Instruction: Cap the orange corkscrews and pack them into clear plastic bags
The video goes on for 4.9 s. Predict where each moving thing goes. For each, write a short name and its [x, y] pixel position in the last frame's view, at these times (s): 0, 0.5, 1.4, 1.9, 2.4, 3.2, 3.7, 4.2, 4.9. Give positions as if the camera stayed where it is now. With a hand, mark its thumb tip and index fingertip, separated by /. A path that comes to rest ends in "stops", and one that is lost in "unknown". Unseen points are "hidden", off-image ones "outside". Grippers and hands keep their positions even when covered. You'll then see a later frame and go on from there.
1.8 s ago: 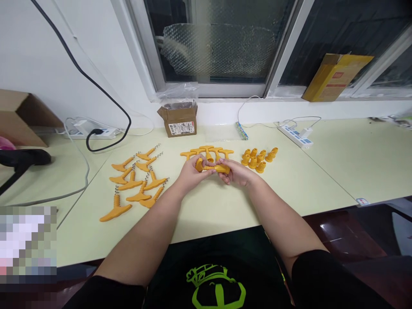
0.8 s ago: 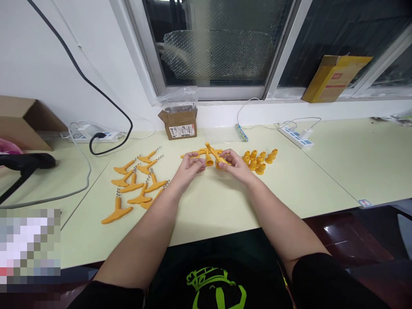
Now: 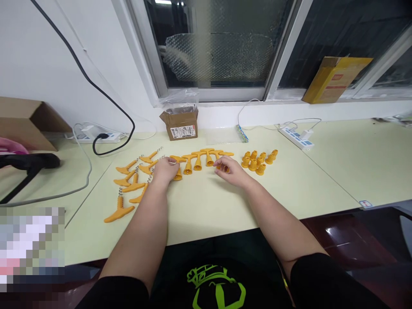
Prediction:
capped orange corkscrew: [177, 167] [179, 167] [183, 158] [185, 158] [182, 160] stops
orange T-handle corkscrew: hidden hidden hidden hidden [160, 191] [185, 212] [186, 196] [184, 160] [195, 167]
orange plastic cap: hidden hidden hidden hidden [254, 163] [259, 174] [238, 172] [223, 158] [222, 162]
left hand: [179, 167]/[176, 164] [179, 163]/[179, 161] [193, 168]/[196, 160] [190, 166]/[189, 154] [164, 192]/[164, 185] [184, 231]/[193, 211] [195, 189]/[196, 192] [199, 160]/[187, 159] [210, 166]/[200, 161]
right hand: [216, 171]/[215, 168] [217, 171]/[215, 169] [226, 165]/[220, 159] [226, 161]/[221, 154] [253, 162]/[251, 160] [258, 178]/[257, 171] [237, 176]/[235, 167] [221, 162]/[216, 152] [221, 168]/[221, 161]

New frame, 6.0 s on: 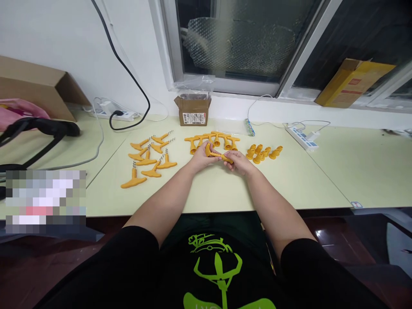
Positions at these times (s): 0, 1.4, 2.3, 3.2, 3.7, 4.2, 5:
orange T-handle corkscrew: [211, 153] [213, 153] [211, 151] [211, 152] [208, 149] [215, 144] [241, 142]
orange plastic cap: [228, 160] [226, 160] [224, 159] [223, 160] [220, 157] [228, 151] [244, 151]
bunch of orange caps: [263, 154] [263, 154] [264, 150] [281, 149] [288, 149] stops
left hand: [223, 159]/[211, 151] [221, 160]/[209, 151] [219, 157]/[208, 151] [219, 159]/[207, 153] [215, 156]/[204, 151] [220, 149]/[209, 145] [212, 149]/[203, 139]
right hand: [222, 154]/[224, 159] [223, 155]/[223, 158] [246, 151]/[248, 145] [266, 149]/[269, 149] [274, 148]/[278, 147] [235, 157]/[231, 146] [240, 149]/[244, 148]

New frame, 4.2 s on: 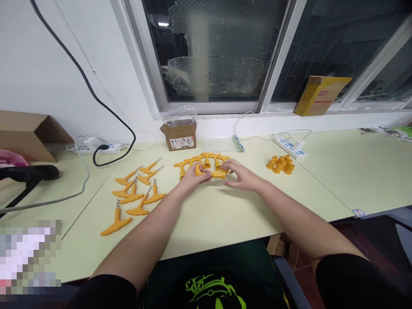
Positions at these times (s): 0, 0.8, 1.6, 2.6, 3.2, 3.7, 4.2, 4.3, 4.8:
orange T-handle corkscrew: [202, 173] [230, 165] [234, 164] stops
orange T-handle corkscrew: [155, 197] [155, 197] [155, 197] [145, 198] [162, 176] [184, 173] [190, 174] [192, 176] [196, 178]
orange plastic cap: [219, 174] [236, 171] stops
orange plastic cap: hidden hidden hidden [276, 169] [263, 174] [221, 169] [222, 172] [218, 175] [216, 178]
left hand: [211, 174]/[200, 170] [202, 174]/[193, 164] [186, 171]/[186, 169] [147, 205]/[150, 198] [161, 163]/[163, 169] [195, 173]/[187, 171] [201, 175]/[192, 173] [204, 177]/[194, 174] [208, 180]/[196, 176]
right hand: [227, 179]/[222, 168] [232, 169]/[236, 167] [236, 165]/[237, 162] [275, 173]/[275, 167] [259, 177]/[261, 173] [221, 173]/[223, 167] [220, 177]/[222, 171] [218, 179]/[219, 173] [214, 182]/[216, 177]

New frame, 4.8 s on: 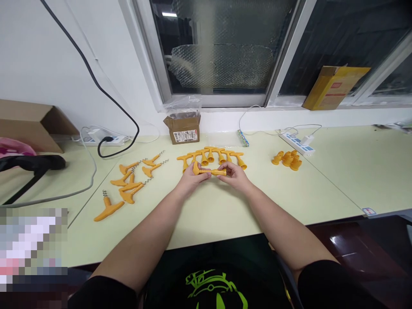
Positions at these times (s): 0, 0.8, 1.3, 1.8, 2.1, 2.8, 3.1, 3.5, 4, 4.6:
orange T-handle corkscrew: [199, 171] [198, 171] [198, 170] [200, 171] [202, 174] [202, 172] [183, 174] [174, 179] [174, 167] [174, 164]
orange T-handle corkscrew: [129, 195] [129, 195] [129, 195] [129, 195] [129, 195] [129, 195] [129, 195] [129, 195] [129, 195] [133, 187]
orange plastic cap: [220, 173] [218, 172] [217, 170] [219, 173] [221, 178] [218, 180] [192, 186] [175, 192] [174, 175] [172, 173]
left hand: [211, 174]/[199, 169] [212, 173]/[198, 169] [211, 173]/[198, 169] [213, 176]/[201, 171] [215, 179]/[202, 173] [210, 176]/[200, 165] [192, 174]/[185, 168] [183, 184]/[175, 173] [177, 165]/[170, 158] [152, 188]/[150, 179]
right hand: [217, 176]/[219, 171] [219, 171]/[220, 170] [218, 174]/[219, 172] [218, 171]/[218, 173] [217, 171]/[218, 179] [218, 178]/[221, 178] [224, 187]/[228, 183] [223, 187]/[227, 185] stops

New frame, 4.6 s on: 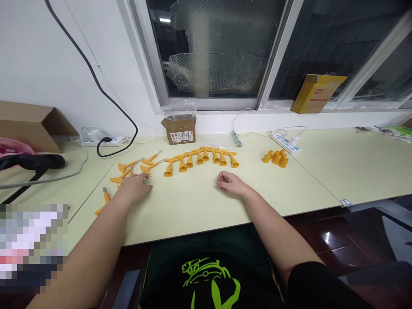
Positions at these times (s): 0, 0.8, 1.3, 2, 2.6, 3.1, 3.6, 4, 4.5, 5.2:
orange T-handle corkscrew: [132, 183] [138, 174] [149, 159] [194, 170] [191, 169] [192, 166] [192, 167] [190, 166] [195, 172] [199, 172]
orange plastic cap: hidden hidden hidden [266, 159] [226, 158] [218, 166] [216, 166] [217, 163] [212, 168] [216, 174]
left hand: [150, 186]/[148, 178] [141, 181]/[141, 178] [148, 150]/[144, 142] [197, 167]/[202, 163] [201, 167]/[196, 162] [203, 167]/[196, 162] [203, 166]/[195, 161] [201, 165]/[193, 161] [205, 168]/[197, 165] [211, 177]/[201, 172]
right hand: [217, 185]/[219, 183] [217, 184]/[219, 183] [232, 170]/[233, 168] [264, 160]/[265, 157] [227, 161]/[226, 154] [217, 169]/[218, 163] [216, 169]/[219, 161] [218, 165]/[222, 159] [213, 171]/[215, 164] [212, 170]/[216, 174]

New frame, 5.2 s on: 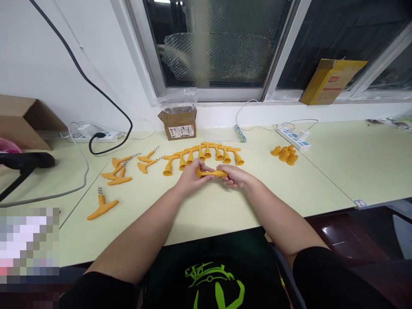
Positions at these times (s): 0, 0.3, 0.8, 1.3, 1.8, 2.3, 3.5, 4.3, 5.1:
left hand: [215, 177]/[203, 171] [214, 171]/[198, 167] [211, 172]/[195, 165] [211, 174]/[196, 168] [213, 177]/[208, 172] [214, 176]/[200, 169] [212, 172]/[205, 168] [209, 163]/[205, 165] [210, 173]/[204, 172]

